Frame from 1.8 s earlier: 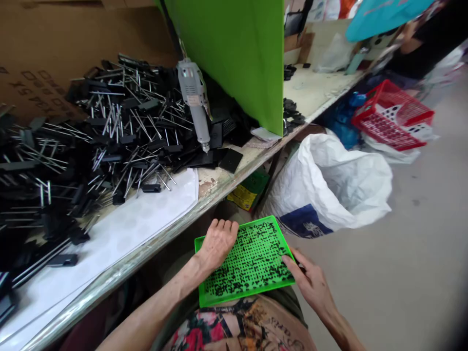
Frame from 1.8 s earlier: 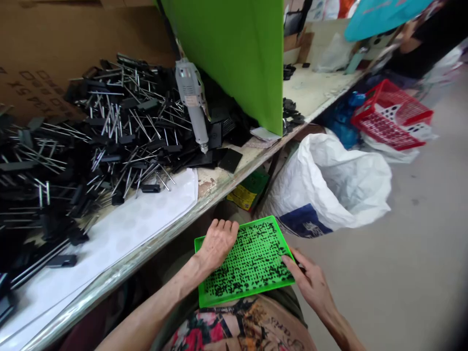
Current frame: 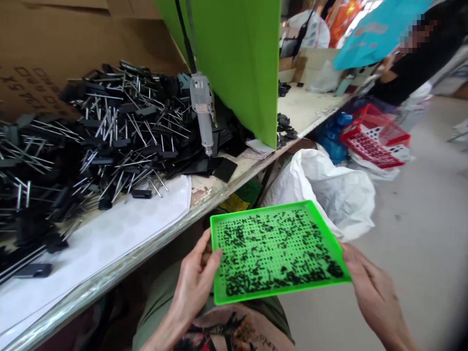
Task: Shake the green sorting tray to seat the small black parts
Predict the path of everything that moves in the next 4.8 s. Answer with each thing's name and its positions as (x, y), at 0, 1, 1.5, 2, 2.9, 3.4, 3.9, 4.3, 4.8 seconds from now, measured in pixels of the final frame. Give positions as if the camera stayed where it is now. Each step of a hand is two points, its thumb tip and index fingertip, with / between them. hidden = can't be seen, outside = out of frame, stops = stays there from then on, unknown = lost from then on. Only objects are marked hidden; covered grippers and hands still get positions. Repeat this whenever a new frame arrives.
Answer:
green perforated sorting tray: (274, 250) (272, 259) (257, 255) (250, 251) (184, 220) (184, 222) (188, 219) (177, 229) (186, 220)
left hand: (221, 251)/(215, 230) (221, 255)/(215, 232) (211, 249)/(208, 229) (188, 252)/(184, 232) (123, 242)/(129, 232) (112, 253)/(115, 237) (126, 241)/(132, 231) (114, 252)/(117, 239) (114, 250)/(118, 237)
right hand: (344, 252)/(325, 240) (332, 287)/(320, 253) (313, 287)/(310, 253) (297, 270)/(294, 238) (224, 215)/(224, 203) (231, 220)/(230, 202) (230, 216)/(230, 204) (230, 224)/(229, 206) (231, 220)/(230, 202)

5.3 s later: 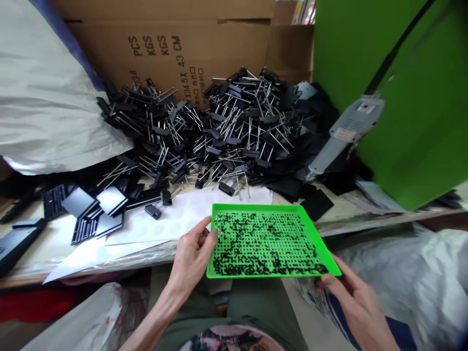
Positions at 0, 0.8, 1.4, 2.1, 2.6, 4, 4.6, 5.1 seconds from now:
green perforated sorting tray: (266, 241) (243, 246) (259, 245) (260, 247) (249, 247) (265, 245) (259, 236) (263, 240)
left hand: (213, 229)/(211, 218) (201, 239)/(195, 225) (212, 237)/(209, 222) (198, 244)/(194, 226) (202, 241)/(197, 227) (205, 240)/(200, 220) (209, 226)/(204, 216) (208, 230)/(202, 219)
right hand: (319, 270)/(313, 250) (319, 282)/(312, 251) (321, 280)/(315, 256) (322, 282)/(320, 251) (327, 272)/(318, 247) (312, 274)/(310, 250) (313, 264)/(307, 252) (315, 263)/(308, 254)

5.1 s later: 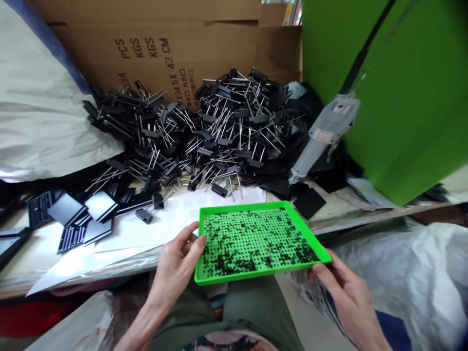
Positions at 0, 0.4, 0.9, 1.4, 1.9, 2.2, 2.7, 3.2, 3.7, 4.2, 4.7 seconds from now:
green perforated sorting tray: (254, 240) (239, 240) (250, 240) (228, 243) (252, 239) (248, 240) (248, 240) (240, 237) (249, 238) (243, 239) (216, 238)
left hand: (198, 232)/(193, 222) (190, 236)/(186, 223) (195, 237)/(189, 225) (179, 244)/(172, 230) (189, 243)/(184, 229) (193, 241)/(189, 228) (201, 238)/(196, 225) (192, 239)/(190, 224) (187, 239)/(184, 222) (194, 236)/(189, 226) (174, 241)/(170, 229)
right hand: (307, 261)/(301, 252) (309, 269)/(298, 252) (305, 258)/(295, 247) (300, 270)/(295, 242) (315, 271)/(309, 246) (311, 261)/(302, 243) (310, 259)/(300, 246) (304, 261)/(295, 246) (297, 259)/(290, 243) (302, 255)/(292, 244) (290, 262)/(284, 236)

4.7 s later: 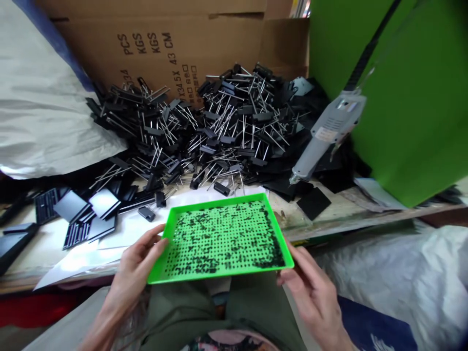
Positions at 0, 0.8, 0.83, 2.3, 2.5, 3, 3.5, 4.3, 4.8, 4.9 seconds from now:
green perforated sorting tray: (220, 238) (257, 243) (255, 241) (238, 244) (236, 240) (238, 245) (223, 244) (255, 240) (250, 244) (256, 242)
left hand: (178, 240)/(174, 227) (190, 243)/(188, 229) (192, 243)/(191, 229) (181, 241)/(178, 229) (190, 238)/(188, 228) (180, 241)/(179, 229) (179, 244)/(175, 230) (200, 240)/(197, 227) (195, 243)/(191, 225) (196, 243)/(193, 225)
right hand: (296, 265)/(290, 237) (314, 271)/(307, 250) (316, 270)/(309, 250) (299, 261)/(291, 244) (304, 256)/(295, 242) (305, 261)/(295, 248) (304, 272)/(295, 250) (316, 261)/(305, 249) stops

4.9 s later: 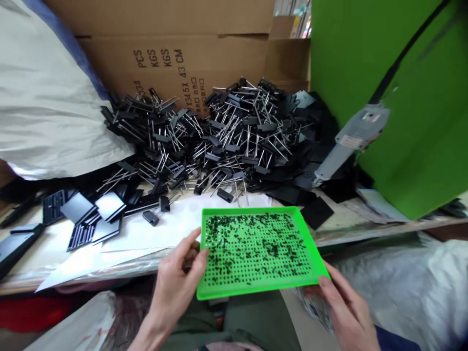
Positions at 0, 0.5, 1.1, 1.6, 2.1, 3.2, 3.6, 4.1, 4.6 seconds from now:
green perforated sorting tray: (257, 250) (243, 245) (246, 247) (224, 243) (263, 247) (236, 244) (236, 246) (237, 240) (239, 240)
left hand: (198, 249)/(195, 231) (193, 246)/(188, 229) (195, 243)/(191, 232) (182, 247)/(176, 232) (193, 249)/(190, 235) (185, 240)/(184, 224) (186, 241)/(189, 229) (180, 235)/(180, 223) (196, 230)/(193, 222)
right hand: (315, 273)/(306, 255) (310, 267)/(302, 250) (309, 267)/(298, 253) (299, 275)/(291, 248) (329, 281)/(319, 251) (297, 265)/(292, 260) (296, 261)/(292, 255) (288, 247)/(285, 247) (298, 248)/(290, 249)

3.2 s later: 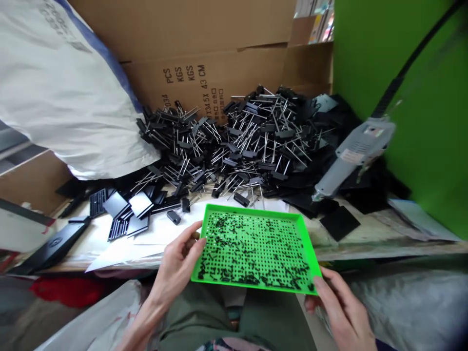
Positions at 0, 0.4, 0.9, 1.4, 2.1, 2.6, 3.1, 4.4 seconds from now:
green perforated sorting tray: (254, 249) (255, 251) (256, 244) (257, 245) (244, 244) (258, 246) (259, 247) (256, 250)
left hand: (208, 240)/(205, 225) (208, 241)/(210, 229) (203, 234)/(202, 223) (218, 231)/(214, 224) (212, 230)/(208, 221) (210, 234)/(207, 222) (212, 238)/(207, 225) (211, 243)/(209, 230)
right hand: (319, 277)/(313, 272) (318, 272)/(314, 266) (310, 257)/(306, 257) (320, 259)/(312, 260) (316, 263)/(307, 262) (324, 265)/(314, 262) (324, 268)/(316, 263) (318, 266)/(314, 263)

